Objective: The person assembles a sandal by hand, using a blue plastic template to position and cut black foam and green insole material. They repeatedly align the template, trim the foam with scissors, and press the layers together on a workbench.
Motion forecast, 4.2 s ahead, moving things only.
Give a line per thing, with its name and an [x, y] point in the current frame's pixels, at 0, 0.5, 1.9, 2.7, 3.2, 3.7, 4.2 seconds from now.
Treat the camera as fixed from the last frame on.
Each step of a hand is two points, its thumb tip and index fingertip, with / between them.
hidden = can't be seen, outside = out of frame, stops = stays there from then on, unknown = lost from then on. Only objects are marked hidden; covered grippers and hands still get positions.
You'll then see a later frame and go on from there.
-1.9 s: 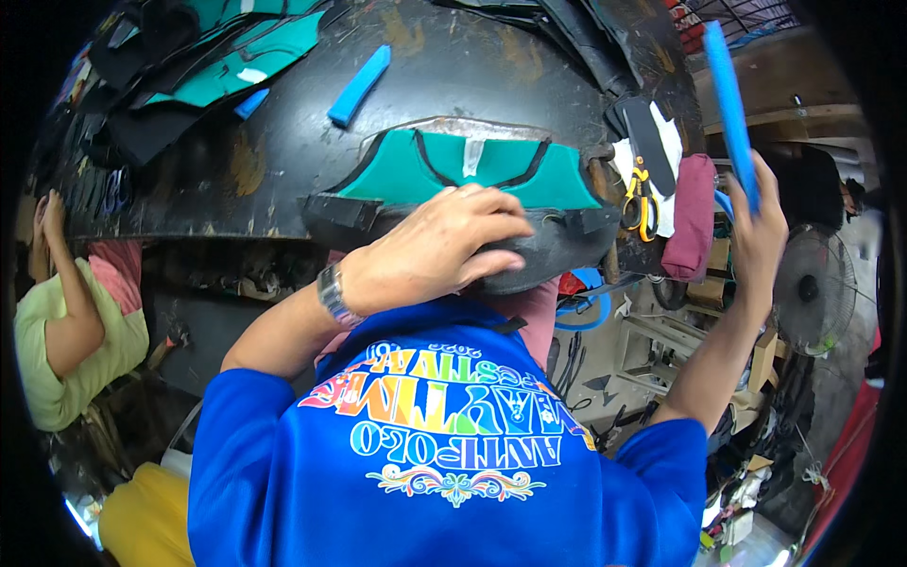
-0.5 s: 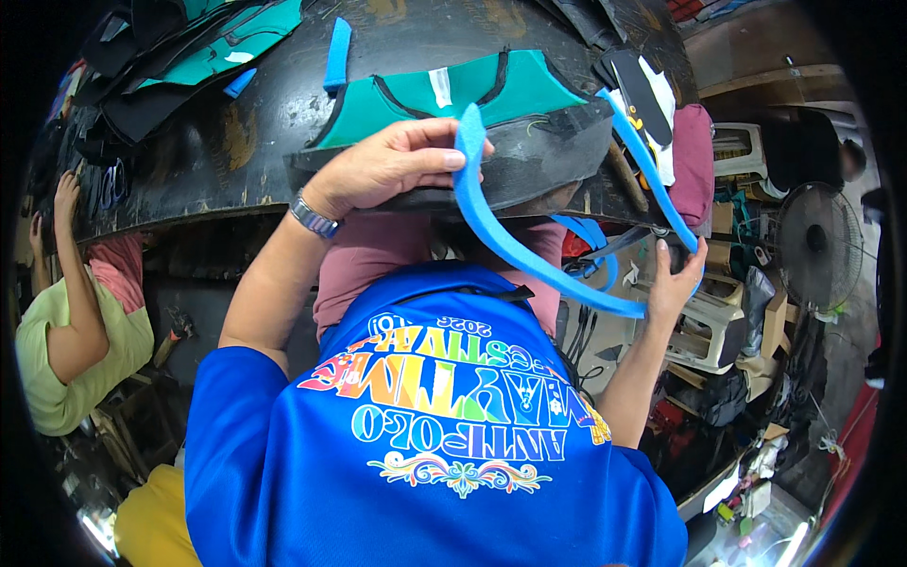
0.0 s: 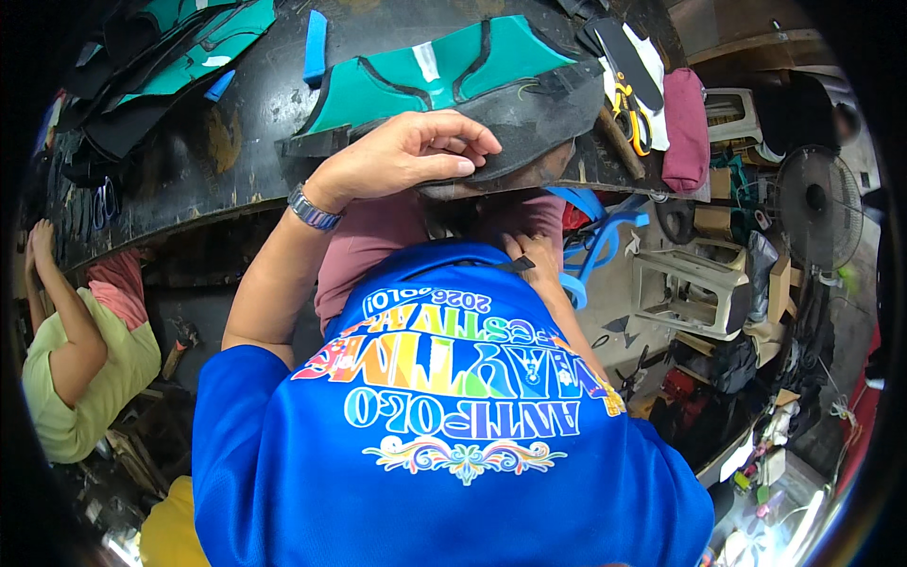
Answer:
long blue foam strip: [584, 269] [593, 234] [534, 250] [517, 272] [512, 275] [527, 244] [696, 201]
yellow-handled scissors: [625, 102] [625, 102] [563, 209] [530, 233] [647, 102] [624, 102] [588, 103]
left hand: [469, 166]/[490, 151] [560, 211]/[569, 164] [519, 169]/[513, 145] [491, 187]/[481, 168] [489, 197]/[485, 161] [474, 172]/[447, 143] [468, 171]/[461, 159]
right hand: [506, 247]/[512, 244] [598, 194]/[609, 156] [581, 252]/[553, 219] [529, 277]/[539, 248] [639, 142]/[643, 138] [586, 132]/[590, 85] unknown

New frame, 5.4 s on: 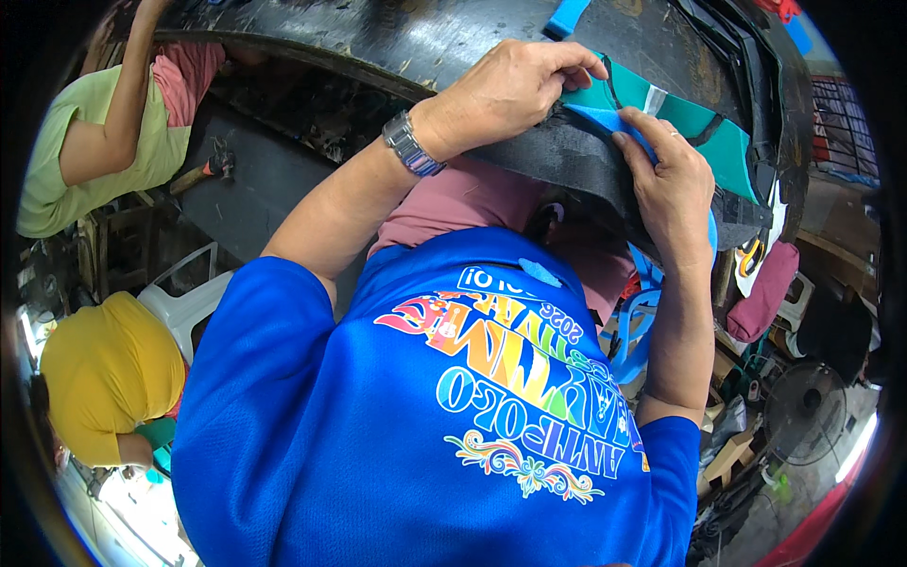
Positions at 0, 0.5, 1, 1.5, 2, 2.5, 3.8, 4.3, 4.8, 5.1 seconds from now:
long blue foam strip: [709, 227] [708, 225] [800, 230] [788, 244] [779, 250] [780, 252] [783, 282] [785, 267] [781, 257] [781, 260]
green and black shoe upper: [631, 142] [633, 139] [642, 154] [642, 152] [640, 154] [651, 141] [652, 134] [649, 145] [641, 143] [643, 135]
left hand: [563, 71]/[597, 70] [608, 117]/[626, 105] [609, 140]/[610, 126] [621, 137]/[618, 122] [620, 145]/[626, 132] [637, 121]/[640, 119] [609, 130]/[617, 115] [613, 146]/[613, 142] [589, 139]/[614, 133] [608, 145]/[607, 128]
right hand: [620, 135]/[626, 116] [617, 130]/[618, 108] [852, 293]/[867, 246] [665, 154]/[661, 124] [656, 179]/[660, 165] [652, 154]/[651, 142] [644, 166]/[652, 138] [652, 189]/[655, 163] [648, 193]/[638, 156] [636, 181]/[631, 142]

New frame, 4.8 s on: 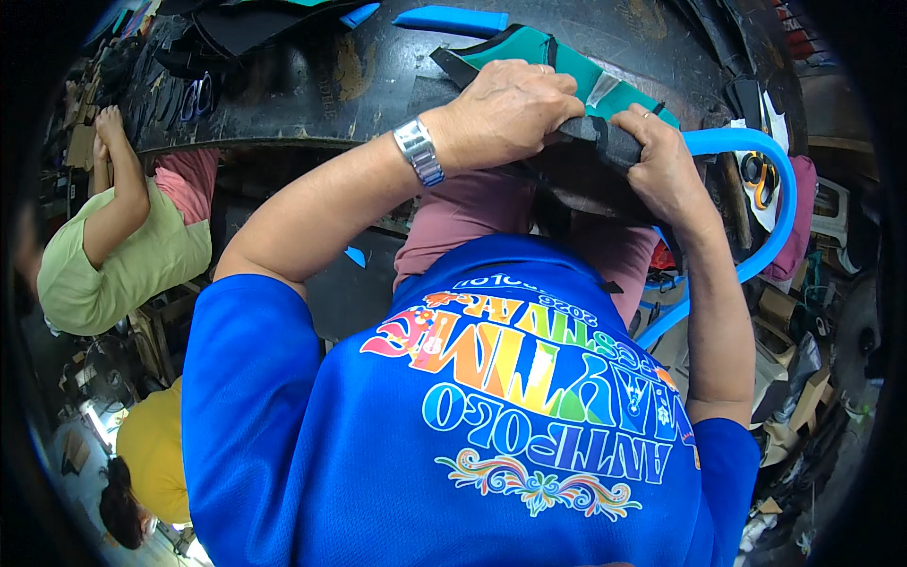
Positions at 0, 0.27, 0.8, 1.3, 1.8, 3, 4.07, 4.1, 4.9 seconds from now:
green and black shoe upper: [595, 113] [596, 104] [598, 101] [598, 97] [597, 95] [592, 89] stops
left hand: [548, 129]/[569, 114] [569, 127]/[563, 110] [574, 122]/[572, 88] [571, 121]/[574, 83] [567, 123]/[564, 85] [553, 123]/[581, 95] [534, 102]/[527, 80] [533, 103]/[525, 80] [518, 114]/[521, 88]
right hand: [628, 160]/[604, 126] [611, 152]/[593, 115] [614, 133]/[608, 105] [605, 135]/[601, 105] [597, 134]/[599, 113] [583, 136]/[574, 112] [565, 131]/[555, 111] [562, 132]/[551, 112] [551, 124]/[544, 107]

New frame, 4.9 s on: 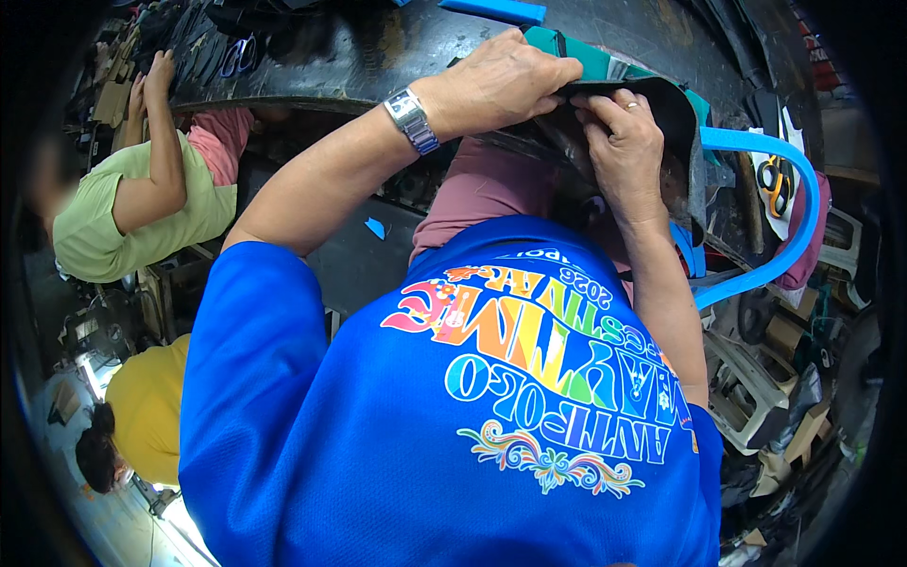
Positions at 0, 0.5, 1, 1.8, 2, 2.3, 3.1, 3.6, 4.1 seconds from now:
green and black shoe upper: [624, 79] [623, 70] [619, 77] [630, 81] [623, 78] [627, 76] [619, 100] [618, 97] [646, 108]
left hand: [556, 102]/[561, 78] [566, 84]/[563, 55] [554, 92]/[561, 75] [563, 99]/[571, 72] [568, 95]/[559, 69] [565, 88]/[557, 63] [564, 99]/[576, 76] [574, 97]/[578, 90] [605, 91]/[552, 96]
right hand: [586, 114]/[581, 97] [572, 107]/[572, 98] [582, 107]/[574, 94] [593, 119]/[581, 100] [587, 118]/[580, 100] [575, 122]/[574, 100] [605, 145]/[590, 126] [622, 141]/[595, 118] [610, 107]/[596, 80]

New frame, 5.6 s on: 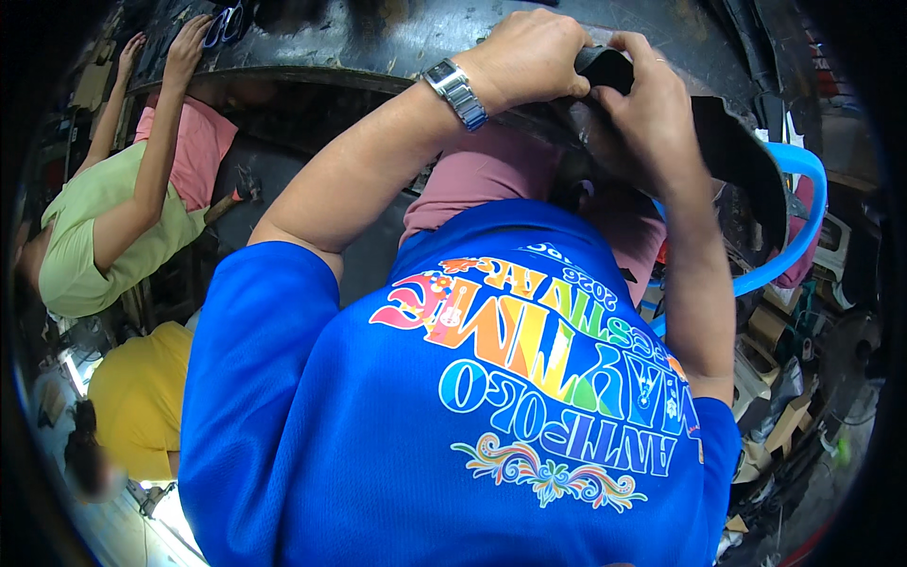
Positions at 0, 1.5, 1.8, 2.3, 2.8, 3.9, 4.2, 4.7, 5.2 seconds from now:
long blue foam strip: [819, 196] [822, 186] [822, 197] [823, 188] [826, 197] [801, 188] [799, 186] [803, 194] [815, 196]
green and black shoe upper: [666, 106] [669, 104] [672, 101] [666, 101] [644, 97] [654, 76] [643, 75] [641, 75] [647, 95]
left hand: [580, 86]/[578, 61] [574, 62]/[575, 35] [561, 45]/[563, 16] [548, 42]/outside [564, 158]/[594, 89] [577, 105]/[602, 65] [589, 59]/[600, 41] [597, 62]/[605, 38] [541, 125]/[556, 98]
right hand: [604, 77]/[611, 28] [574, 115]/[586, 76] [564, 114]/[585, 76] [561, 129]/[568, 77] [574, 162]/[600, 104] [675, 103]/[644, 53] [672, 92]/[652, 65] [662, 87]/[644, 61] [616, 143]/[626, 97]

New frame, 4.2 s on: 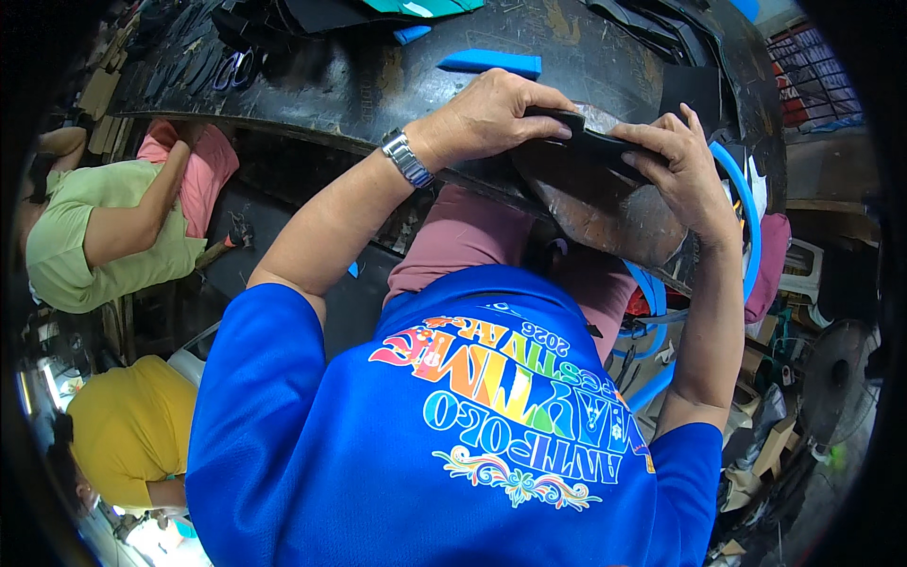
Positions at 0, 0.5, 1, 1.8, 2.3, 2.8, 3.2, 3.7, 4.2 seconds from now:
long blue foam strip: [753, 227] [756, 233] [768, 232] [762, 272] [751, 259] [752, 248] [750, 244] [758, 254] [748, 250]
green and black shoe upper: [609, 145] [607, 145] [612, 163] [593, 144] [563, 106] [558, 109] [556, 105] [552, 101] [562, 103]
left hand: [562, 133]/[572, 116] [569, 136]/[577, 113] [518, 196]/[532, 171] [591, 151]/[613, 150] [575, 168]/[579, 158] [578, 166]/[586, 158] [576, 164]/[588, 156] [589, 175]/[588, 155] [593, 173]/[602, 168]
right hand: [635, 158]/[618, 134] [626, 154]/[611, 131] [584, 208]/[594, 165] [634, 194]/[645, 164] [605, 174]/[612, 138] [612, 160]/[609, 141] [608, 158]/[603, 136] [619, 147]/[612, 117] [627, 176]/[621, 146]

